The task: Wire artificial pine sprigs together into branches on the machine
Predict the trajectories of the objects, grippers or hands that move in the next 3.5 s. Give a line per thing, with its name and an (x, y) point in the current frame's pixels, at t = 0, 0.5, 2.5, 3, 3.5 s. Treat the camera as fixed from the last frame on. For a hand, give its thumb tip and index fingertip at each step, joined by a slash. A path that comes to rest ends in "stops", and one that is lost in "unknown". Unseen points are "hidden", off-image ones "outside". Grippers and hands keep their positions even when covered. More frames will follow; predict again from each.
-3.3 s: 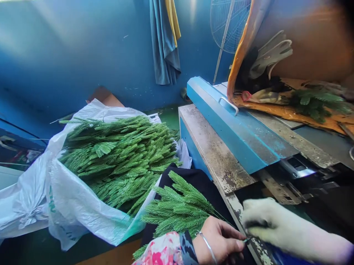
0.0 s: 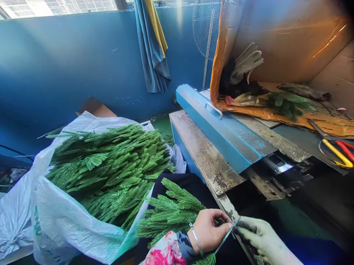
thick-stemmed artificial pine sprig: (207, 258) (210, 262) (208, 263) (203, 259) (216, 256)
left hand: (235, 230)/(237, 231) (244, 244)/(247, 239) (229, 225)/(234, 229) (228, 220)/(226, 219) (236, 227)/(231, 224)
right hand: (236, 231)/(234, 236) (249, 227)/(247, 232) unknown

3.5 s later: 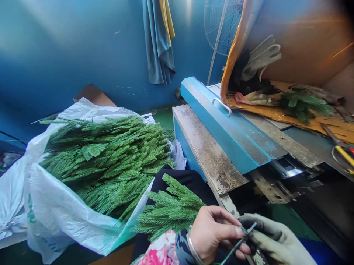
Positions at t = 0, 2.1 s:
thick-stemmed artificial pine sprig: (222, 261) (232, 249)
left hand: (247, 233)/(239, 228) (253, 229)/(240, 226)
right hand: (245, 230)/(237, 224) (248, 222)/(249, 223)

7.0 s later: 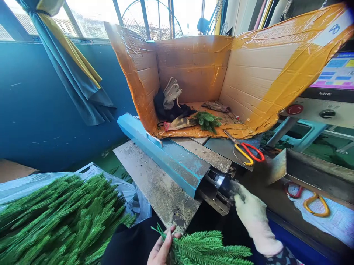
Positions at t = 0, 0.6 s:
bunch of artificial pine sprigs: (209, 251) (201, 249)

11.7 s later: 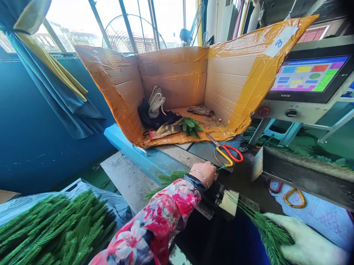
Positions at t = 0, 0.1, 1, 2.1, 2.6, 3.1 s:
bunch of artificial pine sprigs: (272, 236) (265, 232) hidden hidden hidden (258, 223)
thick-stemmed artificial pine sprig: (173, 180) (172, 180) (170, 177) (170, 177) (171, 181) (163, 224)
left hand: (215, 175)/(213, 175) (215, 175)/(213, 175) (212, 171)/(210, 173) (205, 169)/(208, 172) (214, 173)/(213, 176) (185, 177)/(185, 174)

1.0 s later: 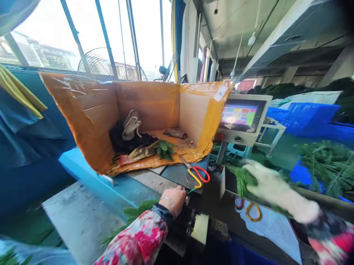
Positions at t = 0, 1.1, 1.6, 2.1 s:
thick-stemmed artificial pine sprig: (141, 212) (142, 211) (143, 217) outside
left hand: (185, 199)/(184, 201) (179, 198)/(182, 200) (187, 201)/(188, 203) (156, 211)/(157, 206)

